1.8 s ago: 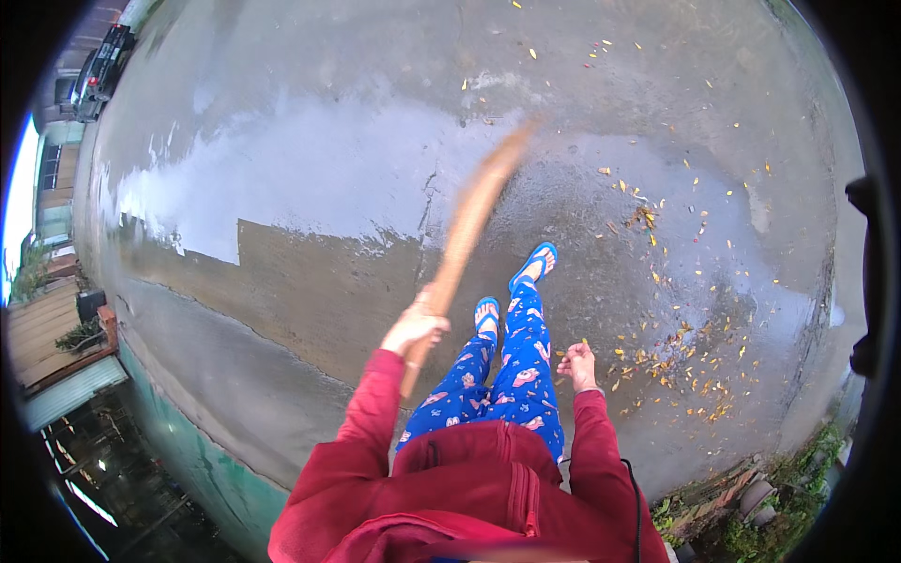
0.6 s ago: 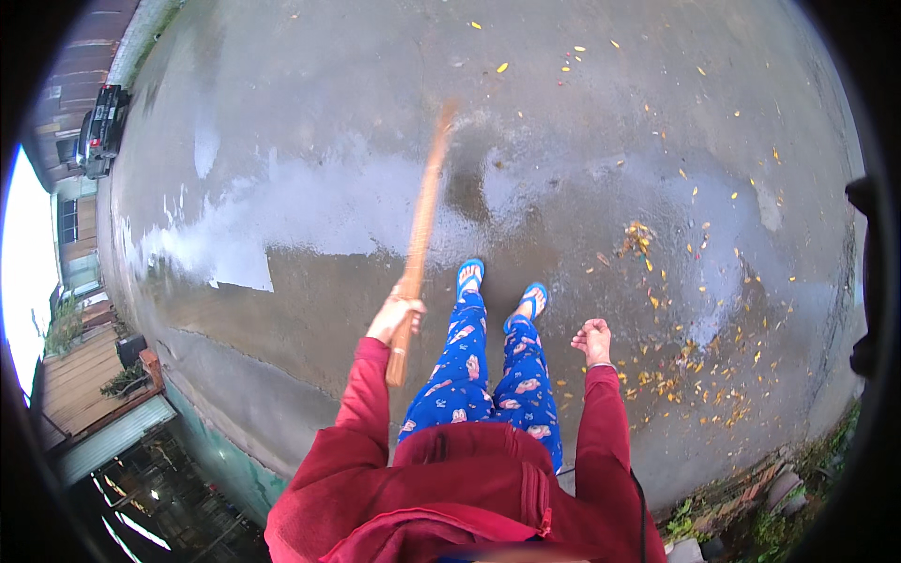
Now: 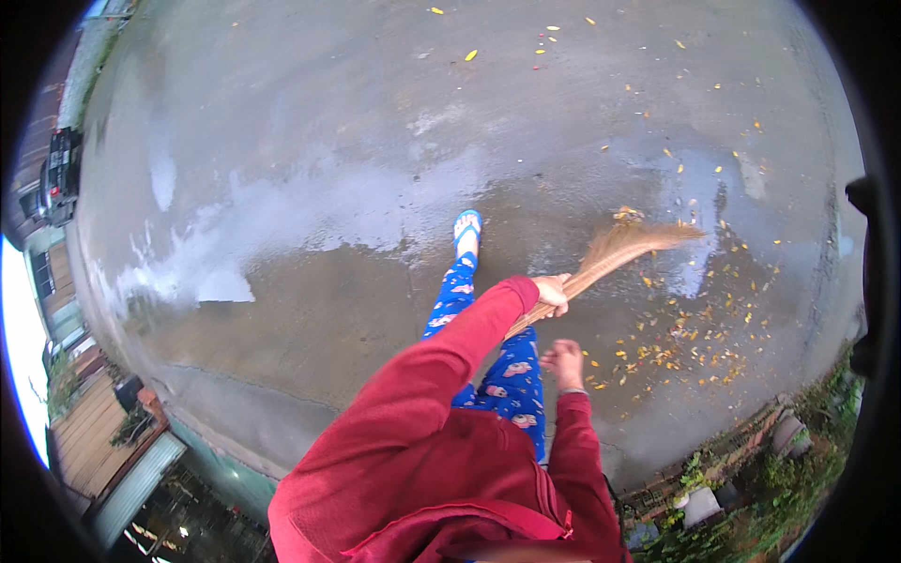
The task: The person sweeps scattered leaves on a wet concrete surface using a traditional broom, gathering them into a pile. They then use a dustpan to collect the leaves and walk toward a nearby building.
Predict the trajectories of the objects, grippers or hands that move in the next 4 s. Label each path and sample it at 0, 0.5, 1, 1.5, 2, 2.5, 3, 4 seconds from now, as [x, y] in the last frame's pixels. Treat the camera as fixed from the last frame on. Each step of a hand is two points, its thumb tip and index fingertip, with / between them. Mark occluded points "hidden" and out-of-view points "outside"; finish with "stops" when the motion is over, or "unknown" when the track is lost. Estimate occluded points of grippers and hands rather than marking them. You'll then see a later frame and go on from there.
straw broom: [602, 265] [388, 132] [510, 100] [546, 80] [486, 9] [717, 138] [669, 83] [688, 22]
scattered yellow leaves: [683, 327] [683, 327] [683, 327] [683, 327] [683, 327] [766, 203] [654, 309] [654, 309]
left hand: [560, 316]/[570, 279] [396, 216]/[383, 188] [510, 169]/[489, 138] [496, 170]/[489, 128] [502, 61]/[484, 55] [668, 147]/[669, 134] [619, 105]/[618, 96] [666, 44]/[655, 31]
right hand: [555, 345]/[556, 342] [368, 270]/[357, 262] [491, 173]/[485, 174] [447, 177]/[450, 175] [500, 56]/[497, 62] [643, 108]/[638, 115] [622, 79]/[620, 83] [671, 21]/[669, 21]

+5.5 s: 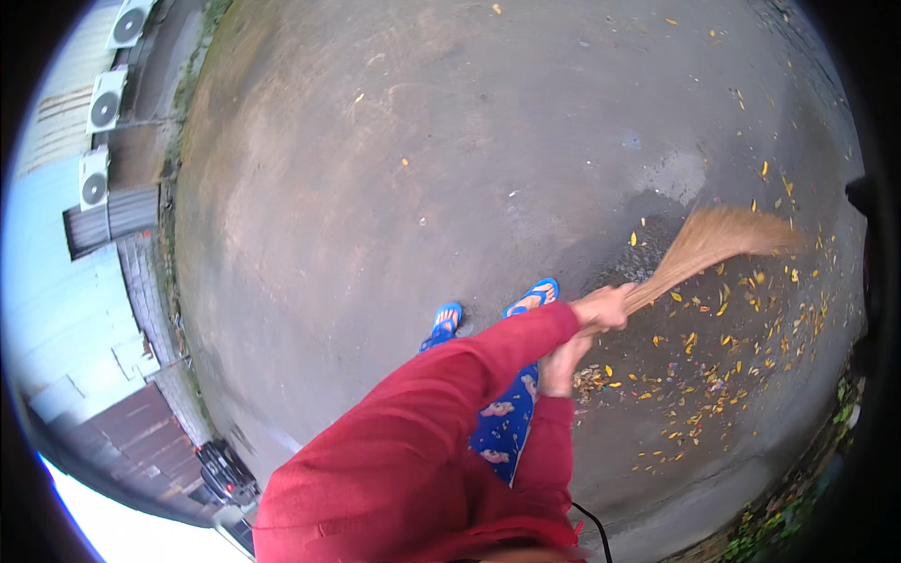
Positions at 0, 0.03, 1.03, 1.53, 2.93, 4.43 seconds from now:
straw broom: [676, 267] [665, 263] [468, 89] [315, 112] [596, 12] [777, 147]
scattered yellow leaves: [711, 345] [710, 345] [729, 326] [729, 326] [729, 326] [809, 328]
left hand: [619, 324]/[632, 287] [605, 325]/[616, 285] [464, 166]/[467, 153] [345, 131]/[345, 135] [602, 75]/[583, 62] [718, 133]/[717, 129]
right hand: [575, 318]/[574, 308] [555, 327]/[562, 316] [410, 195]/[430, 183] [323, 138]/[330, 141] [599, 76]/[600, 80] [691, 78]/[686, 96]

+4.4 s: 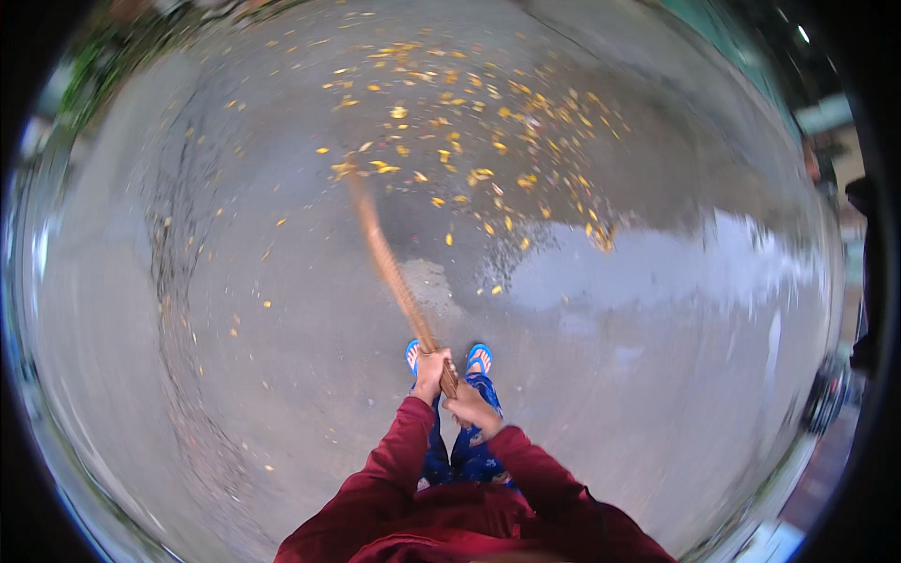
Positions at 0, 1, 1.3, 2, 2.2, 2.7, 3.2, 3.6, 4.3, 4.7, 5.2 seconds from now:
straw broom: [396, 281] [504, 354] [409, 217] [537, 472] [518, 477] [522, 252] [645, 360] [654, 391] [628, 215] [682, 312] [596, 198]
scattered yellow leaves: [486, 134] [490, 146] [509, 123] [508, 140] [508, 140] [499, 119] [512, 115] [512, 115] [567, 114] [594, 112] [588, 112]
left hand: [449, 350]/[446, 352] [459, 390]/[458, 389] [384, 263]/[383, 255] [317, 222]/[325, 212] [223, 229]/[233, 219] [245, 261]/[254, 251] [329, 254]/[328, 254] [327, 236]/[336, 225] [403, 252]/[403, 238] [419, 278]/[417, 263] [386, 269]/[388, 255]
right hand: [440, 399]/[445, 387] [424, 388]/[426, 384] [349, 290]/[349, 291] [514, 442]/[510, 441] [507, 439]/[505, 438] [451, 279]/[452, 278] [581, 399]/[577, 403] [631, 388]/[631, 388] [606, 290]/[603, 293] [646, 315]/[644, 315] [561, 251]/[560, 253]

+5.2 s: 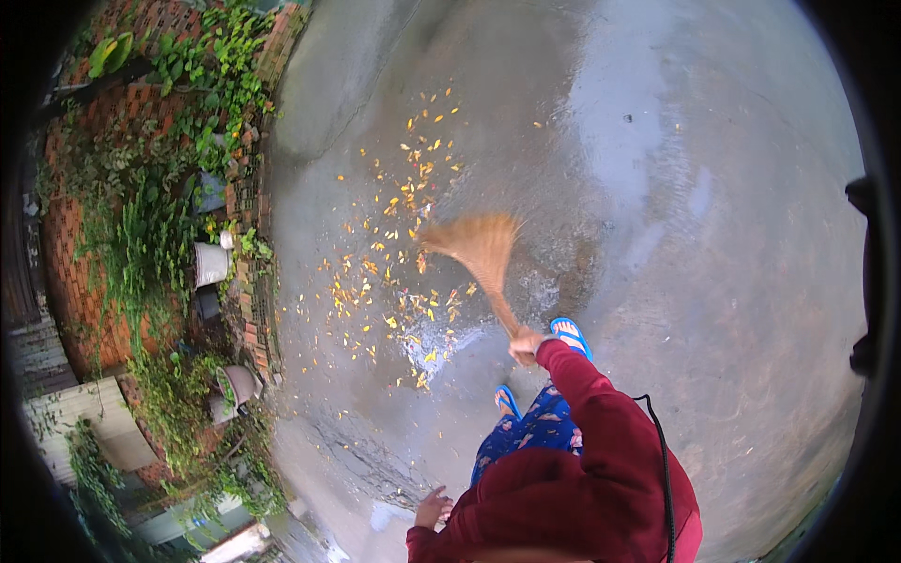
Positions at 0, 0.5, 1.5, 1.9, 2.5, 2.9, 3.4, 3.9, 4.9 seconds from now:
straw broom: [489, 270] [612, 236] [529, 172] [562, 91] [545, 153] [441, 164] [509, 100] [387, 248] [424, 170]
scattered yellow leaves: [397, 253] [386, 269] [404, 206] [389, 224] [389, 224] [369, 219] [345, 221] [319, 249] [337, 211]
left hand: [445, 499]/[444, 487] [449, 430]/[452, 418] [444, 342]/[444, 330] [459, 355]/[458, 341] [523, 480]/[522, 473] [470, 316]/[487, 321] [555, 124]/[557, 132] [427, 250]/[430, 254] [475, 173]/[474, 179]
right hand: [517, 349]/[523, 341] [616, 335]/[619, 328] [586, 235]/[589, 236] [663, 178]/[657, 173] [566, 232]/[577, 222] [522, 189]/[530, 187] [532, 158]/[535, 164] [433, 273]/[437, 271] [480, 195]/[489, 192]

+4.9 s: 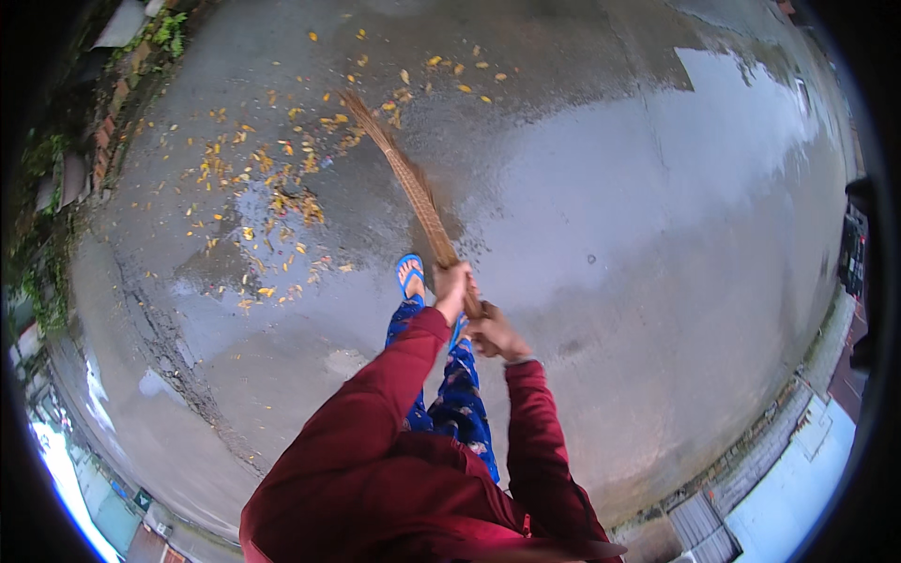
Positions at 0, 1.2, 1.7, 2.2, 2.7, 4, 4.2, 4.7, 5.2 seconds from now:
straw broom: [425, 211] [338, 220] [334, 227] [554, 87] [362, 94] [215, 132] [252, 71] [236, 78] outside
scattered yellow leaves: [289, 176] [228, 204] [217, 208] [234, 133] [242, 111] [153, 125] [261, 212] stops
left hand: [470, 272]/[462, 272] [400, 266]/[388, 259] [392, 268]/[384, 262] [572, 144]/[560, 136] [385, 139]/[389, 143] [265, 122]/[257, 135] [306, 80]/[287, 95] [267, 85]/[269, 89] outside
right hand: [465, 332]/[469, 317] [407, 329]/[408, 319] [386, 323]/[389, 320] [542, 156]/[540, 163] [378, 179]/[384, 173] [264, 128]/[271, 128] [289, 102]/[292, 106] [252, 103]/[257, 107] outside

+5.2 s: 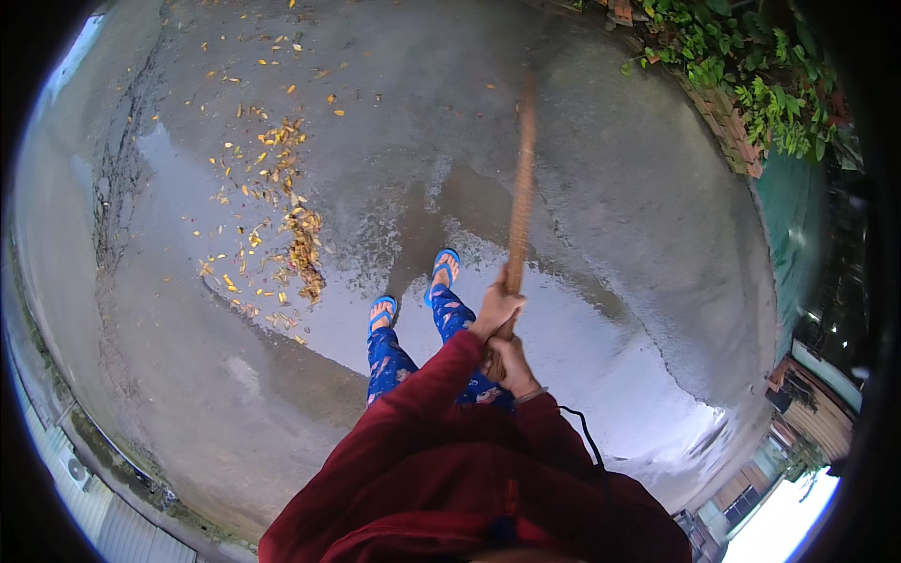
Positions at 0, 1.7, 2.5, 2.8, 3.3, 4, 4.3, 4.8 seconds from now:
straw broom: [520, 225] [498, 96] [477, 72] [495, 82] [515, 77] [343, 58] [533, 22] outside
left hand: [519, 299]/[506, 268] [491, 154]/[484, 138] [492, 130]/[476, 108] [489, 131]/[487, 125] [502, 125]/[498, 113] [394, 106]/[366, 101] [543, 76]/[542, 76] [390, 5]/[392, 6]
right hand: [490, 335]/[487, 335] [457, 167]/[456, 170] [468, 154]/[470, 157] [457, 139]/[454, 144] [462, 142]/[459, 140] [399, 131]/[405, 135] [504, 72]/[506, 75] [371, 16]/[370, 19]

